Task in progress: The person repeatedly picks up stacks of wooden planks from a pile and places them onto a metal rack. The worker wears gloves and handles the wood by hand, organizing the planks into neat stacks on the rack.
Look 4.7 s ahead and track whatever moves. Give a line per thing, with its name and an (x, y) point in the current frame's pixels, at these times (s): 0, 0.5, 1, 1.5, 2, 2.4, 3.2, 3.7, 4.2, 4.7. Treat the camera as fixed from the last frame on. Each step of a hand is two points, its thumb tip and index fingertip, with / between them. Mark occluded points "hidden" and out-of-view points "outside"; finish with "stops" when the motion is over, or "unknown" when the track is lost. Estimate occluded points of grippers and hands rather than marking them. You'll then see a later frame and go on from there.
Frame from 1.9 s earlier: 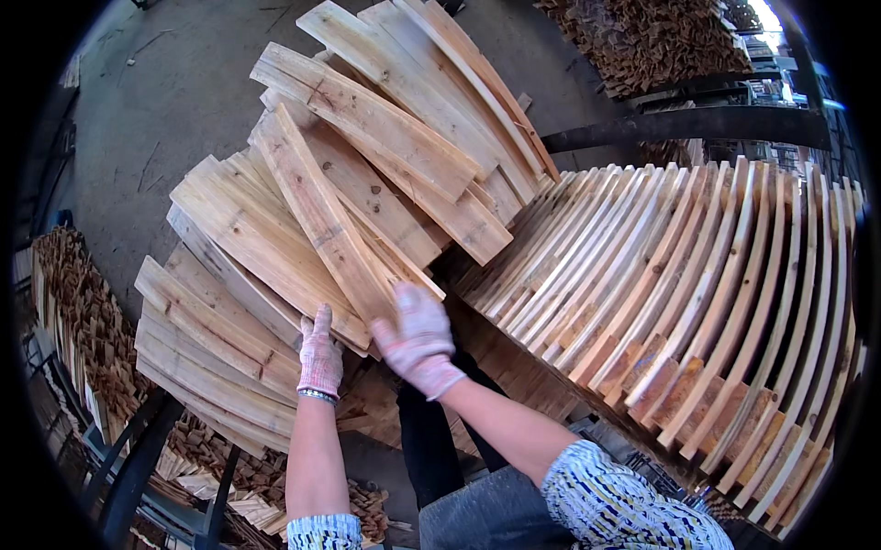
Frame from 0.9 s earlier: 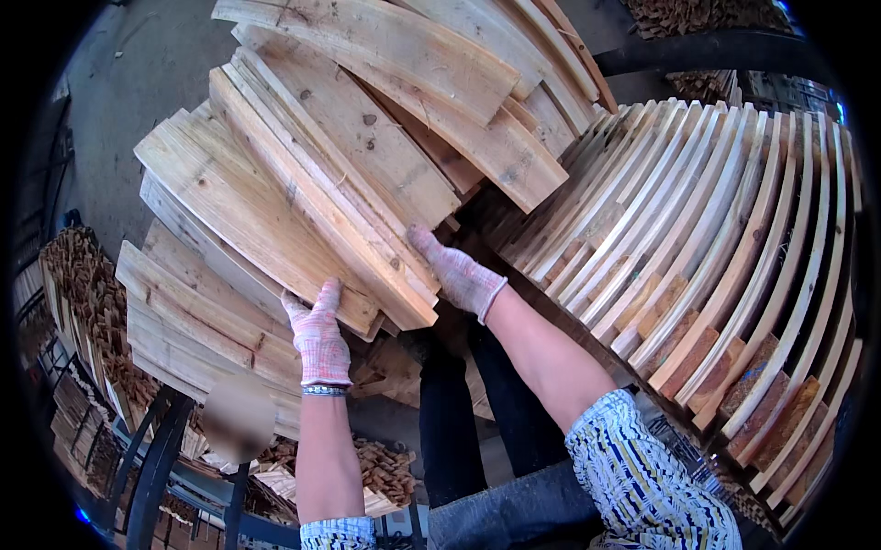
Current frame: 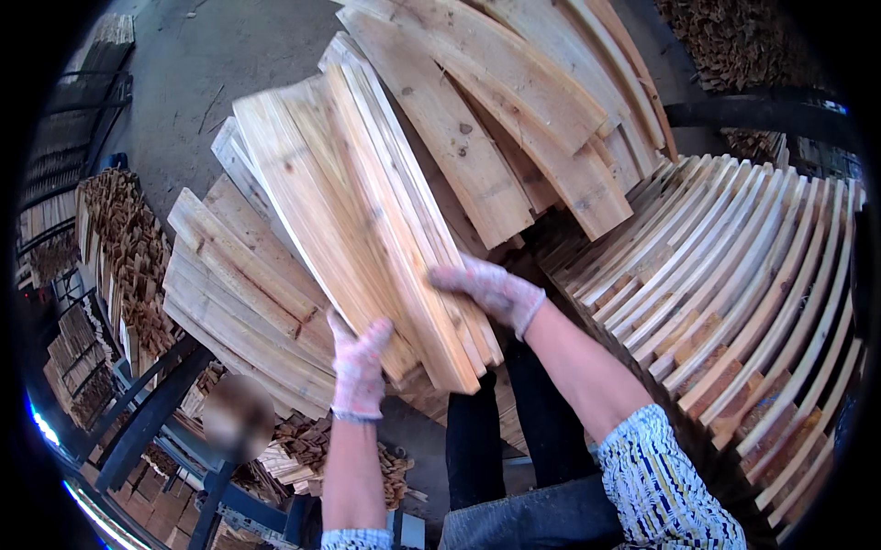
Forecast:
bundle of wooden planks: (365, 227) (478, 388) (479, 383) (242, 307) hidden hidden hidden hidden hidden hidden
left hand: (384, 326)/(342, 303) (465, 473)/(455, 447) (440, 436)/(452, 414) (209, 482)/(231, 429) unknown
right hand: (428, 282)/(414, 267) (550, 393)/(527, 399) (542, 409)/(525, 361) outside/(463, 323) unknown

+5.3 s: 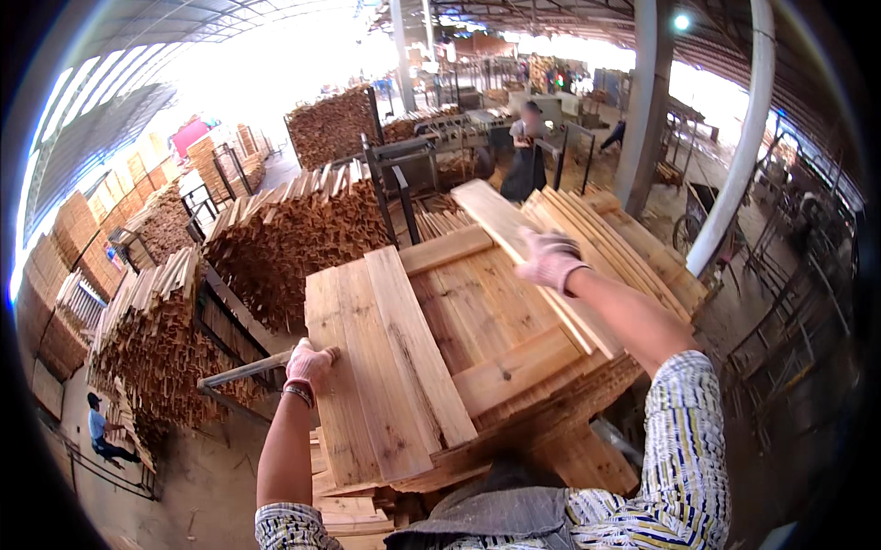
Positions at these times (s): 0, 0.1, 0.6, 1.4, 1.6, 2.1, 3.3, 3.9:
bundle of wooden planks: (585, 268) (606, 263) (606, 263) (606, 263) (606, 263) (603, 253) (615, 239) (619, 243)
left hand: (337, 350)/(317, 348) (333, 348)/(314, 347) (336, 343)/(318, 342) (308, 333)/(294, 338) (306, 341)/(290, 343) (299, 339)/(285, 344) (300, 339)/(285, 342) (295, 335)/(279, 337)
right hand: (528, 273)/(532, 242) (482, 298)/(489, 267) (468, 309)/(485, 286) (504, 287)/(515, 260) (503, 289)/(517, 261) (574, 276)/(577, 233) (618, 261)/(622, 223) (620, 260)/(625, 230)

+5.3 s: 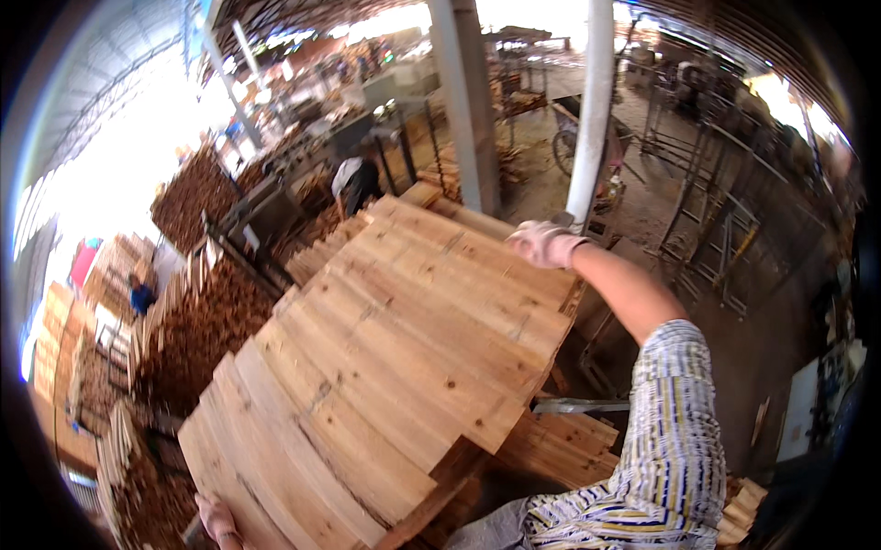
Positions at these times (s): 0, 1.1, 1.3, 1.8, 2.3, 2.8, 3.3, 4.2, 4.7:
left hand: (208, 494)/(203, 495) outside outside outside outside outside outside outside outside
right hand: (518, 245)/(512, 245) (469, 485)/(471, 476) (484, 510)/(484, 500) outside outside outside outside outside outside

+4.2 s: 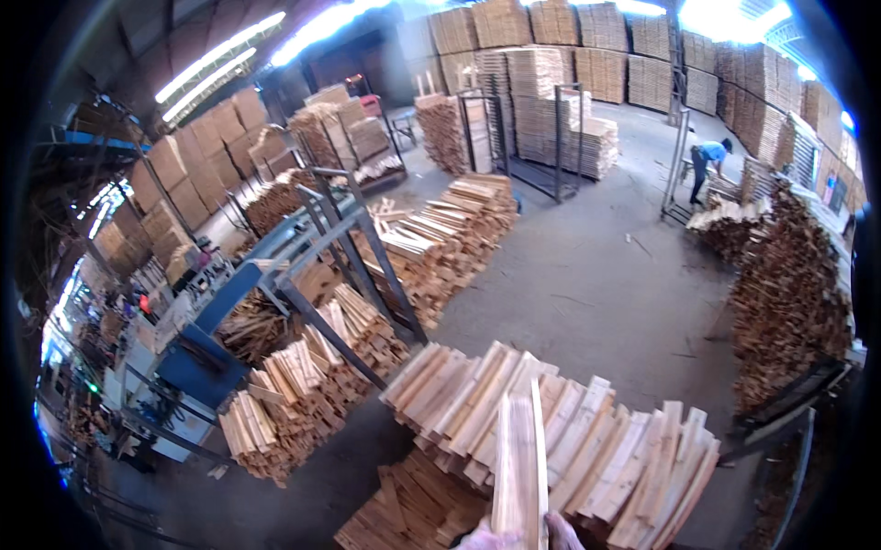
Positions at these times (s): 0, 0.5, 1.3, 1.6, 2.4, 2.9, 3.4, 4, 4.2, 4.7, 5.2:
bundle of wooden planks: (520, 461) (639, 436) hidden hidden hidden hidden hidden hidden hidden hidden hidden
left hand: (522, 541)/(520, 525) (572, 544)/(567, 493) unknown
right hand: (551, 520)/(530, 523) (625, 539)/(633, 498) unknown

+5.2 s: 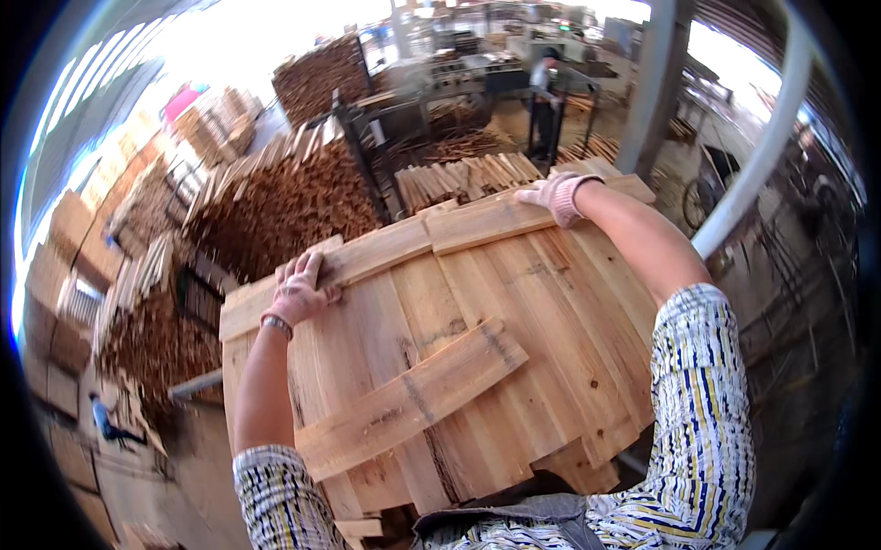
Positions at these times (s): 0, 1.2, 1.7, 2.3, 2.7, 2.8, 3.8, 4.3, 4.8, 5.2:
bundle of wooden planks: (330, 268) hidden hidden (316, 279) stops
wooden plank: (537, 210) hidden hidden (585, 197) stops
wooden plank: (406, 401) hidden hidden (414, 395) (716, 357) (691, 396) (605, 379) (672, 379) (646, 356) (621, 335)
wooden plank: hidden outside (405, 547) outside (339, 465) (340, 404) (189, 487) (356, 540) (376, 517) (361, 503)
left hand: (344, 293)/(322, 255) outside (405, 549)/outside outside (413, 485)/(397, 400) (407, 427)/(416, 352) (143, 474)/(173, 441) (306, 538)/(340, 511) (330, 515)/(343, 490) outside/(279, 482)
right hand: (574, 221)/(526, 197) (532, 354)/(495, 304) (516, 385)/(474, 337) (403, 435)/(374, 388) (766, 313)/(745, 297) (750, 369)/(734, 353) (663, 356)/(646, 352) (730, 358)/(735, 341) unknown

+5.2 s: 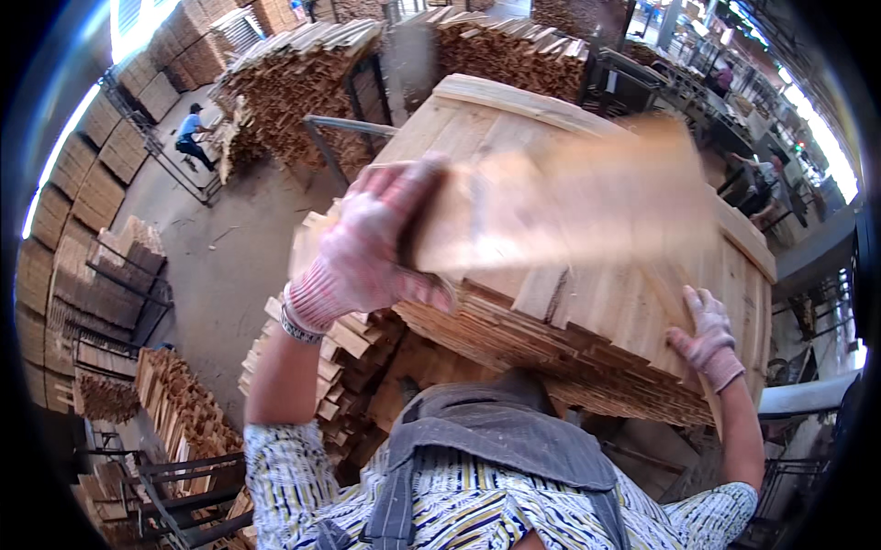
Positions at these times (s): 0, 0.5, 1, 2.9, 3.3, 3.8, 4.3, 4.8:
bundle of wooden planks: (351, 261) (351, 261) (351, 261) (351, 261) (345, 262) (332, 276) (327, 271) (327, 289)
wooden plank: (509, 213) (480, 254) (461, 253) hidden hidden hidden hidden hidden
left hand: (447, 307)/(437, 160) (495, 300)/(528, 226) (451, 302)/(484, 221) (373, 441)/(375, 440) (340, 354)/(332, 355) (326, 315)/(309, 325) (325, 309)/(316, 313) (331, 331)/(333, 333)
right hand: (683, 335)/(696, 291) (687, 345)/(698, 299) (714, 349)/(706, 297) (438, 256)/(444, 269) (412, 280)/(417, 292) (381, 300)/(394, 298) (342, 288)/(365, 270) (352, 313)/(375, 295)

